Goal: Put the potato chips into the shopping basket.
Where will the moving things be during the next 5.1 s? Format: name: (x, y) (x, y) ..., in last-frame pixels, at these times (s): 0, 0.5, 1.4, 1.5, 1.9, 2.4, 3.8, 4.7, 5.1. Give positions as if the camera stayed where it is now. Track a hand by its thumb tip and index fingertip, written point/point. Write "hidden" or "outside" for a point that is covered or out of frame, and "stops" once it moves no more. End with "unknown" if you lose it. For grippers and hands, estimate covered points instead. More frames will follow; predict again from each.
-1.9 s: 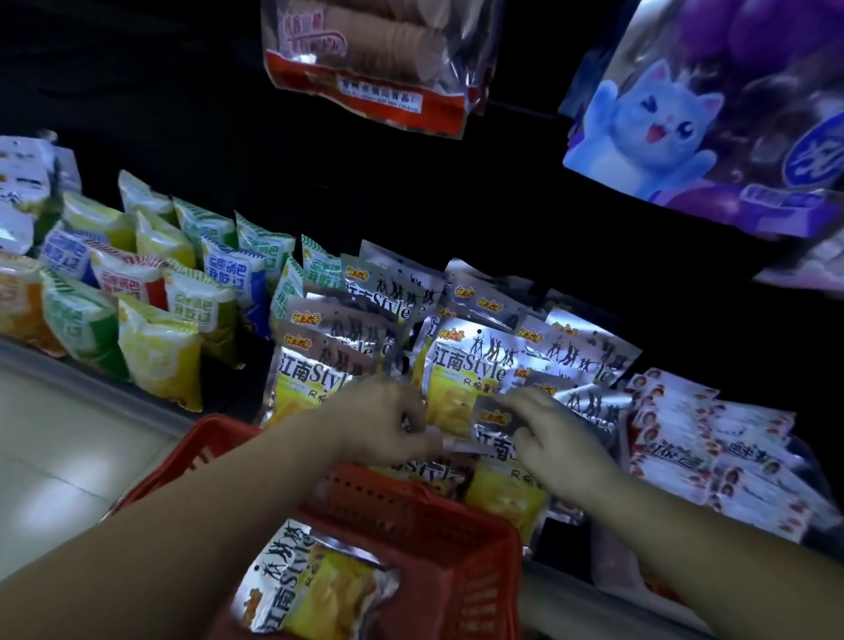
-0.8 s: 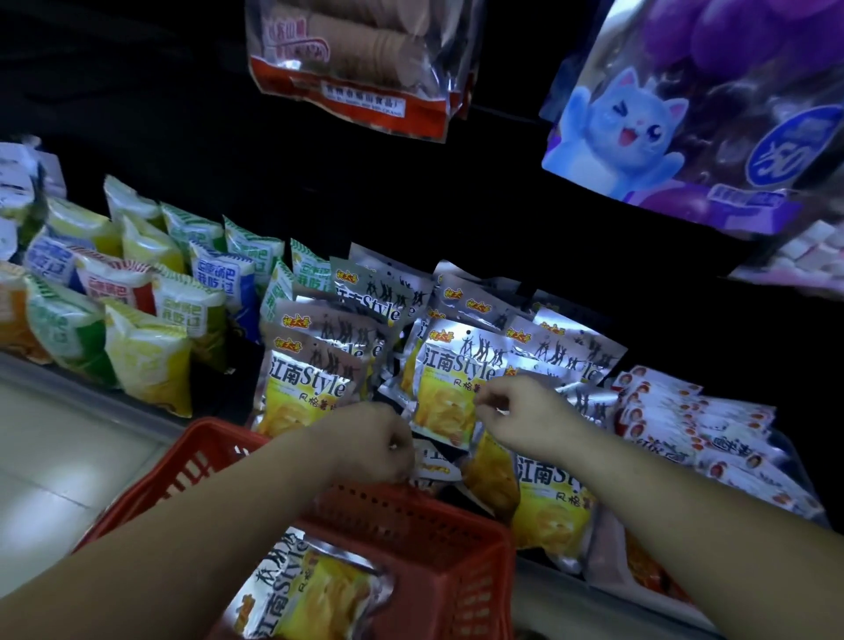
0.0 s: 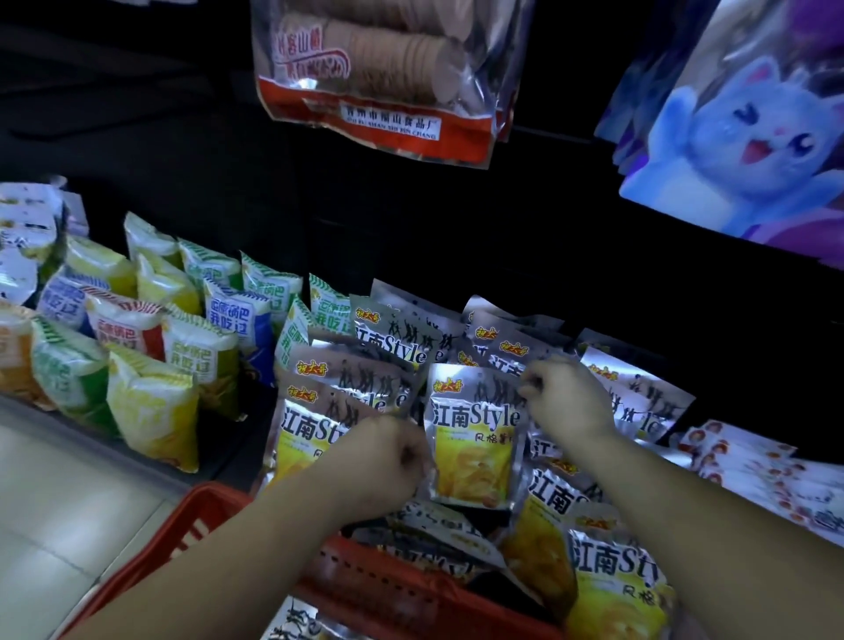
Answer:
silver and yellow potato chip bag: (473, 437) (475, 391) outside (372, 608) (409, 555) (398, 521) (424, 530) (471, 619) (488, 598)
left hand: (420, 455)/(425, 475) (404, 427)/(397, 415) (309, 544)/(209, 417) (277, 512)/(166, 357) (287, 524)/(195, 339) (339, 635)/(207, 355) outside/(369, 499) (413, 489)/(390, 391) (419, 486)/(370, 368)
right hand: (528, 383)/(524, 382) (533, 350)/(544, 364) (439, 615)/(483, 446) outside/(437, 461) (422, 621)/(536, 360) outside/(596, 348) (468, 589)/(504, 378) (483, 519)/(492, 438) (495, 476)/(605, 297)

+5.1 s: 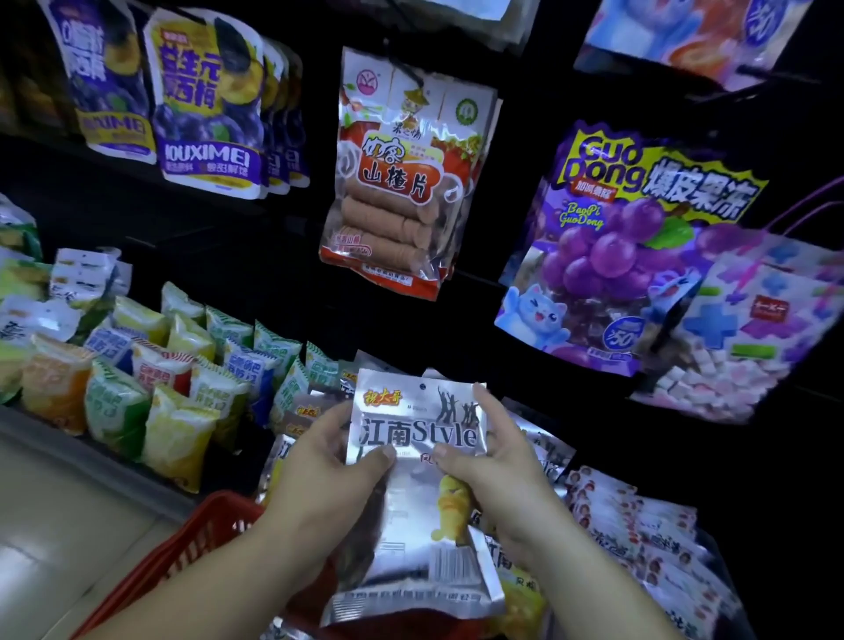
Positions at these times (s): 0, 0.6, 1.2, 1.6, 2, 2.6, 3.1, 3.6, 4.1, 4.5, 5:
silver and yellow potato chip bag: (415, 499) (398, 439) (442, 419) (396, 512) (391, 510) (391, 510) hidden hidden hidden hidden hidden
silver and yellow potato chip bag: hidden hidden (411, 454) (411, 454) (411, 444) (423, 425) (414, 444) (383, 474) (369, 448) (382, 474) (381, 480)
left hand: (390, 447)/(373, 396) (403, 504)/(389, 449) (382, 490)/(390, 430) (368, 466)/(382, 446) (377, 479)/(391, 478) (364, 460)/(379, 458) (398, 424)/(380, 349) (368, 445)/(324, 428) (358, 448)/(346, 391) (354, 450)/(353, 406) (335, 428)/(330, 372)
right hand: (422, 446)/(471, 373) (428, 472)/(449, 408) (453, 390)/(454, 393) (426, 511)/(415, 506) (442, 444)/(434, 432) (454, 426)/(462, 425) (445, 387)/(448, 375) (417, 455)/(458, 374) (390, 462)/(441, 375) (392, 473)/(392, 421) (421, 449)/(461, 377)

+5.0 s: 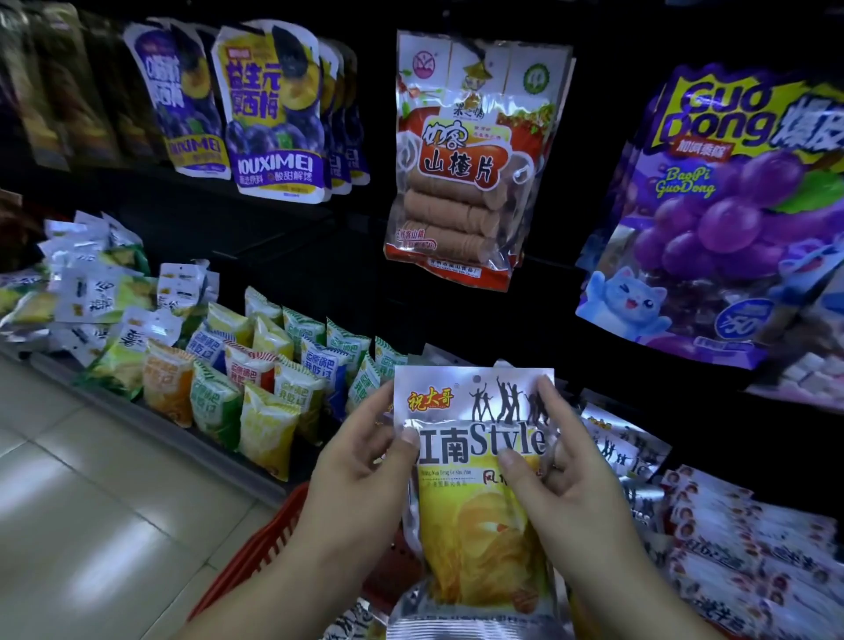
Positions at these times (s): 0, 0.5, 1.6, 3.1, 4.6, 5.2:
silver and yellow potato chip bag: (477, 508) (472, 493) (511, 438) (482, 480) (488, 432) (459, 421)
left hand: (414, 433)/(405, 374) (400, 418)/(386, 434) (427, 500)/(442, 433) (441, 473)/(435, 406) (448, 492)/(441, 425) (488, 475)/(468, 421)
right hand: (505, 454)/(545, 377) (474, 489)/(479, 420) (538, 458)/(541, 398) (511, 466)/(502, 425) (520, 486)/(520, 418) (481, 508)/(470, 447)

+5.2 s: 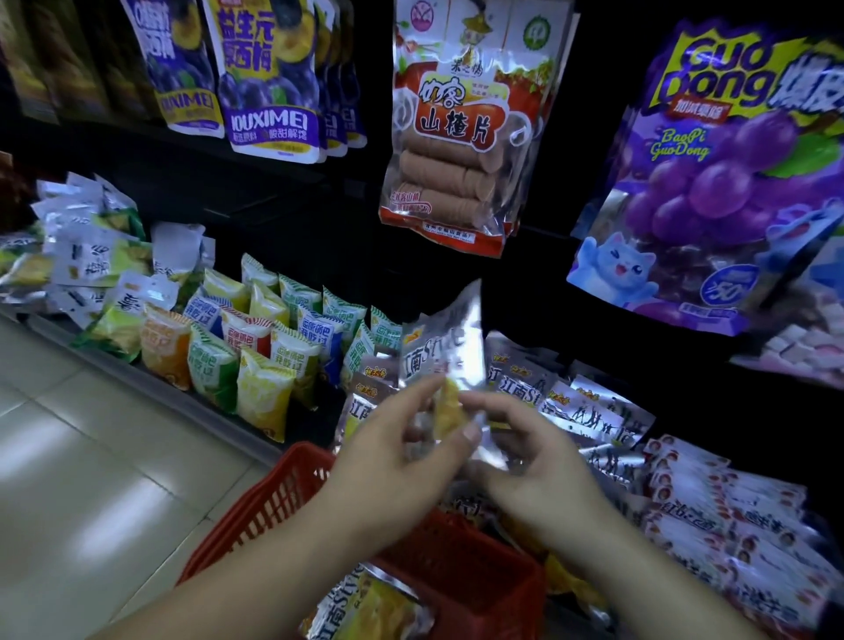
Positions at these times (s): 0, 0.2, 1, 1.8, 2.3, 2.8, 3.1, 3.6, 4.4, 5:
silver and yellow potato chip bag: (446, 376) (454, 368) (480, 401) (467, 459) stops
silver and yellow potato chip bag: hidden hidden hidden (505, 403) (507, 391) (482, 392) (444, 440) (430, 421) (462, 435) (451, 397)
left hand: (471, 425)/(454, 376) (440, 426)/(444, 387) (428, 405)/(445, 380) (449, 403)/(466, 390) (440, 394)/(458, 385) (457, 376)/(445, 366) (432, 393)/(429, 389) (407, 386)/(396, 326) (420, 407)/(378, 320) (437, 417)/(400, 339)
right hand: (464, 459)/(455, 401) (457, 449)/(456, 408) (503, 371)/(503, 381) (526, 377)/(535, 356) (532, 361)/(532, 363) (496, 347)/(515, 342) (481, 367)/(493, 352) (450, 414)/(462, 361) (463, 409)/(521, 309) (462, 409)/(476, 353)

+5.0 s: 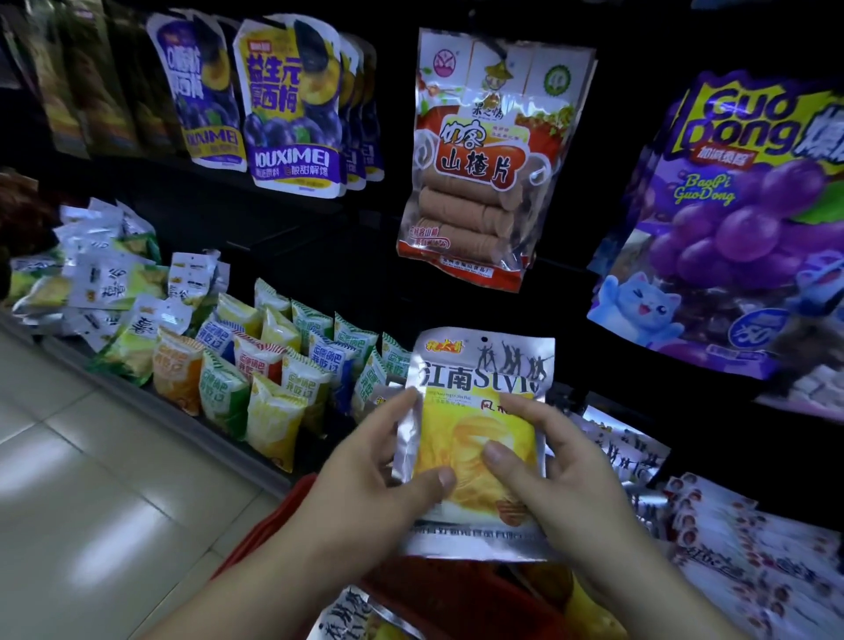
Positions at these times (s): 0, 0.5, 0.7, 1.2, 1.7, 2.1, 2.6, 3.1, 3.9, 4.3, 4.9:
silver and yellow potato chip bag: (475, 442) (478, 394) (472, 393) (444, 384) (474, 436) (458, 473) (490, 457) (518, 418) (501, 460) stops
silver and yellow potato chip bag: hidden hidden hidden hidden hidden hidden hidden hidden (514, 415) (513, 422) (526, 388)
left hand: (462, 465)/(422, 379) (420, 454)/(420, 397) (413, 456)/(412, 404) (495, 478)/(481, 389) (449, 459)/(443, 395) (434, 443)/(424, 386) (507, 546)/(542, 541) (450, 441)/(467, 416) (469, 422)/(486, 411) (466, 425)/(482, 411) (457, 411)/(478, 407)
right hand: (486, 455)/(500, 396) (511, 485)/(520, 383) (528, 492)/(517, 386) (475, 508)/(467, 413) (500, 453)/(506, 417) (486, 477)/(493, 407) (523, 436)/(528, 430) (534, 408)/(529, 403) (523, 403)/(528, 378) (528, 411)/(541, 393) (550, 371)/(547, 369)

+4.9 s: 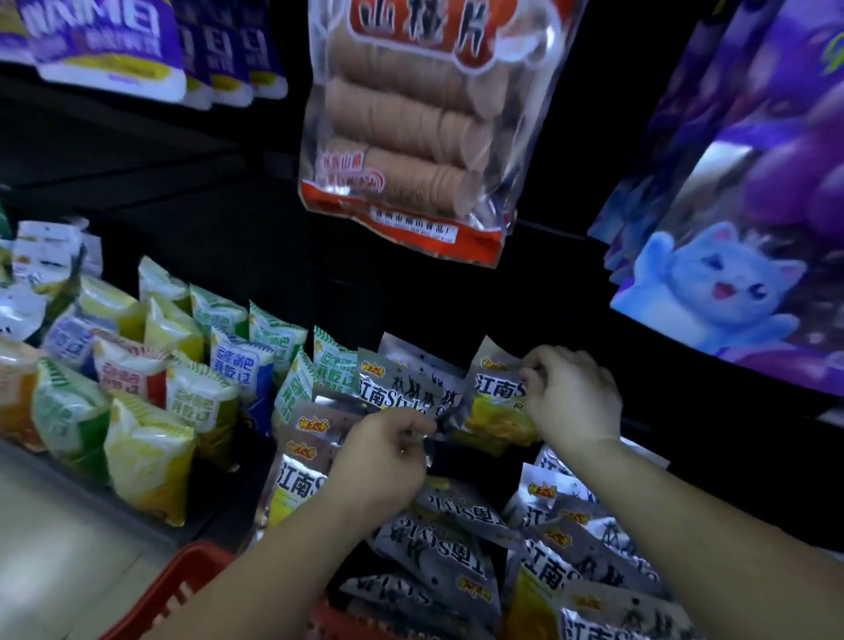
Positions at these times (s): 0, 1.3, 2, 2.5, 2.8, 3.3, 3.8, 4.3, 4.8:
silver and yellow potato chip bag: (501, 399) outside outside outside outside (441, 575) (397, 613) outside outside
left hand: (407, 441)/(437, 434) (298, 584)/(120, 350) outside/(383, 454) outside/(247, 425) (289, 567)/(207, 414) outside/(305, 480) outside outside/(317, 514) outside/(304, 508)
right hand: (533, 375)/(529, 373) (464, 629)/(479, 479) outside/(460, 523) (486, 609)/(558, 439) outside/(494, 521) outside/(537, 471) outside/(537, 462) (520, 636)/(501, 513) (459, 633)/(474, 561)

